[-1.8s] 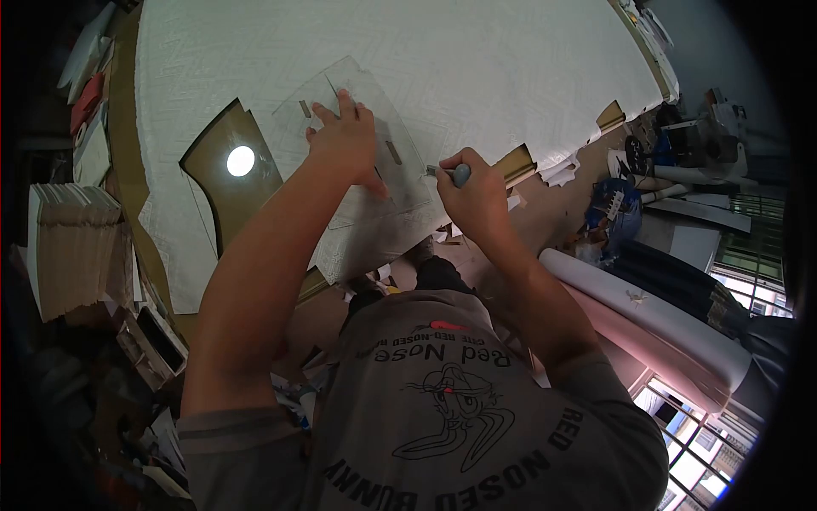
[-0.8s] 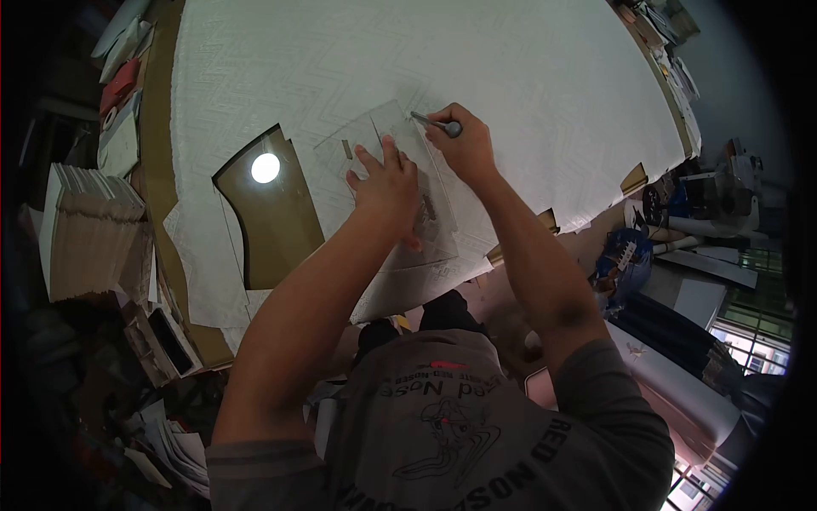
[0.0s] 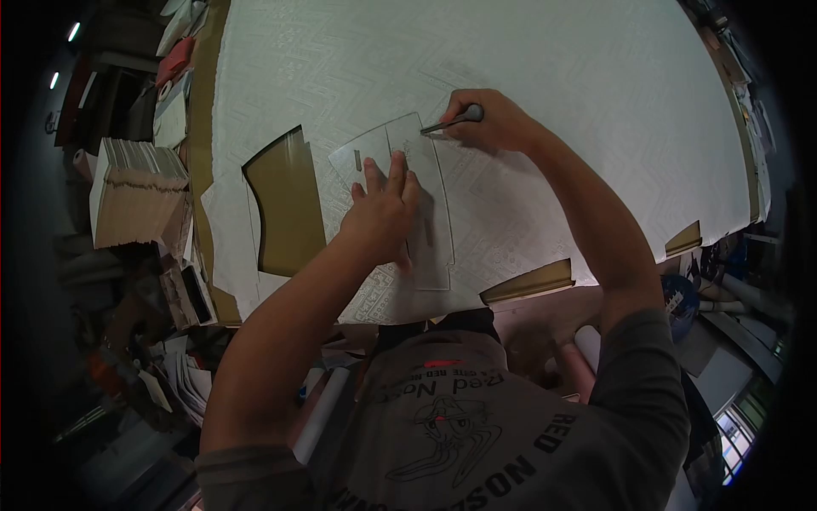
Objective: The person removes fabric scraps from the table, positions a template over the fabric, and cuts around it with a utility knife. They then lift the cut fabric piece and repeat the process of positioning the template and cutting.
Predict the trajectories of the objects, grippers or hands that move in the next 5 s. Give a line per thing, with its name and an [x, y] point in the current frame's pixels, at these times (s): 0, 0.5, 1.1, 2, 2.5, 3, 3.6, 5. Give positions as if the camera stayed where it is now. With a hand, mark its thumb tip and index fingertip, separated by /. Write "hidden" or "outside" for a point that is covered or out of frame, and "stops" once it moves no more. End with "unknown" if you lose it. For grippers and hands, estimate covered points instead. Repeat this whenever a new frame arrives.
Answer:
grey utility knife: [453, 121] [442, 143] [437, 136] [429, 121] [427, 93] [325, 136] [514, 131] [340, 294]
left hand: [401, 267]/[404, 174] [403, 267]/[408, 176] [408, 260]/[417, 173] [403, 268]/[410, 178] [404, 262]/[405, 176] [400, 257]/[404, 173] [401, 263]/[406, 175] [379, 260]/[422, 183]
right hand: [449, 133]/[448, 126] [433, 143]/[445, 139] [429, 134]/[437, 130] [420, 122]/[430, 118] [430, 100]/[426, 91] [333, 143]/[325, 138] [506, 129]/[509, 122] [338, 289]/[342, 292]

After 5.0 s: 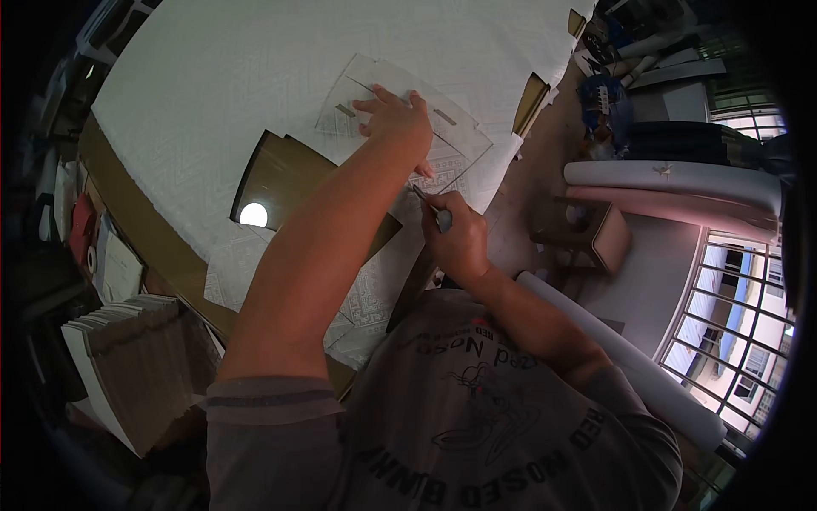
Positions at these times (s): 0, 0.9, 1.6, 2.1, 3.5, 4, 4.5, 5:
grey utility knife: [433, 208] [401, 150] [373, 179] [541, 216] [500, 34] [494, 31] [497, 22] [500, 26]
clear plastic template: [403, 128] [403, 128] [403, 128] [403, 128] [446, 53] [438, 49] [429, 55] [420, 60]
cut white fabric piece: hidden hidden [409, 126] [409, 126] [405, 121] [255, 281] stops
left hand: [425, 174]/[405, 93] [380, 134]/[362, 101] [369, 128]/[348, 106] [433, 170]/[401, 135] [390, 133]/[375, 154] [261, 305]/[232, 315] [449, 61]/[427, 34] [446, 60]/[425, 34]
right hand: [425, 208]/[433, 202] [394, 150]/[397, 141] [369, 192]/[364, 170] [532, 209]/[534, 205] [492, 48]/[487, 28] [490, 49]/[486, 33] [500, 39]/[493, 25] [514, 60]/[506, 36]

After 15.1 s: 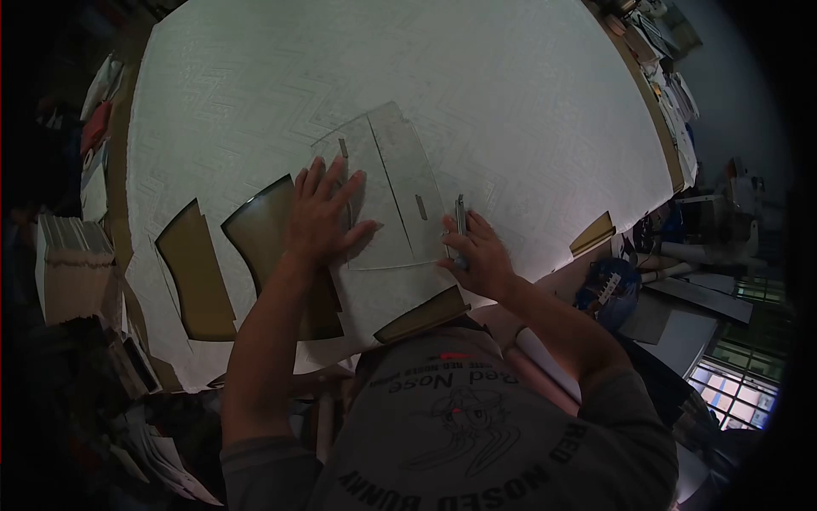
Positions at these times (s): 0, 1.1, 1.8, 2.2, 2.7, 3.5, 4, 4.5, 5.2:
grey utility knife: [461, 226] [462, 224] [461, 226] [480, 243] [488, 263] [440, 268] [463, 309] [459, 298] [470, 276]
left hand: [370, 223]/[360, 175] [405, 240]/[380, 171] [397, 248]/[385, 163] [399, 248]/[384, 158] [398, 250]/[383, 163] [396, 244]/[380, 159] [409, 253]/[396, 156] stops
right hand: [442, 264]/[448, 240] [447, 265]/[455, 244] [441, 263]/[452, 243] [461, 277]/[468, 261] [482, 271]/[481, 258] [433, 276]/[432, 268] [452, 311]/[452, 294] [452, 302]/[459, 288] [462, 273]/[471, 269]

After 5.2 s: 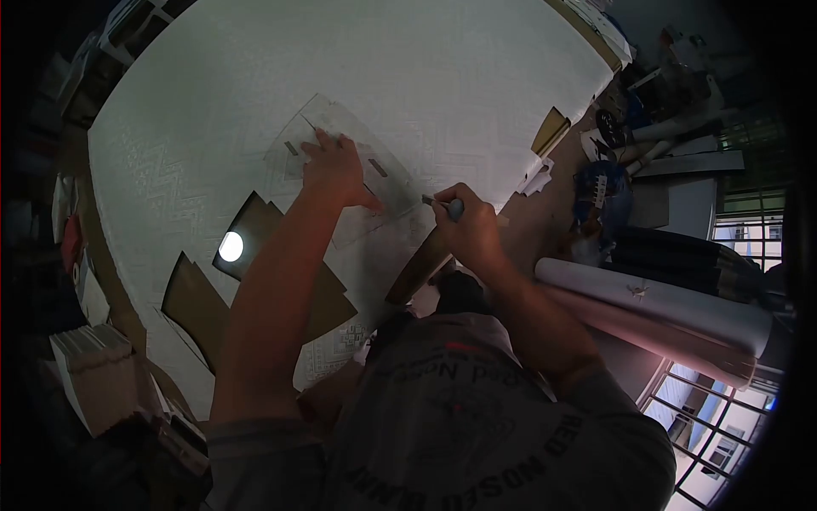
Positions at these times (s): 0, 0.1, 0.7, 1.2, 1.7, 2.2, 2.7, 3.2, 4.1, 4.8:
grey utility knife: [443, 204] [442, 203] [431, 201] [444, 168] [437, 168] [463, 151] [459, 150] [461, 158] [457, 173] [458, 184]
left hand: [378, 212]/[336, 136] [376, 211]/[336, 135] [376, 212]/[336, 138] [370, 215]/[338, 137] [344, 227]/[323, 153] unknown
right hand: [434, 205]/[441, 198] [433, 203]/[440, 197] [423, 203]/[428, 196] [440, 178]/[440, 167] [443, 185]/[437, 172] [466, 159]/[460, 150] [464, 154]/[455, 153] [462, 163]/[453, 162] [454, 184]/[451, 172] [456, 195]/[454, 184]

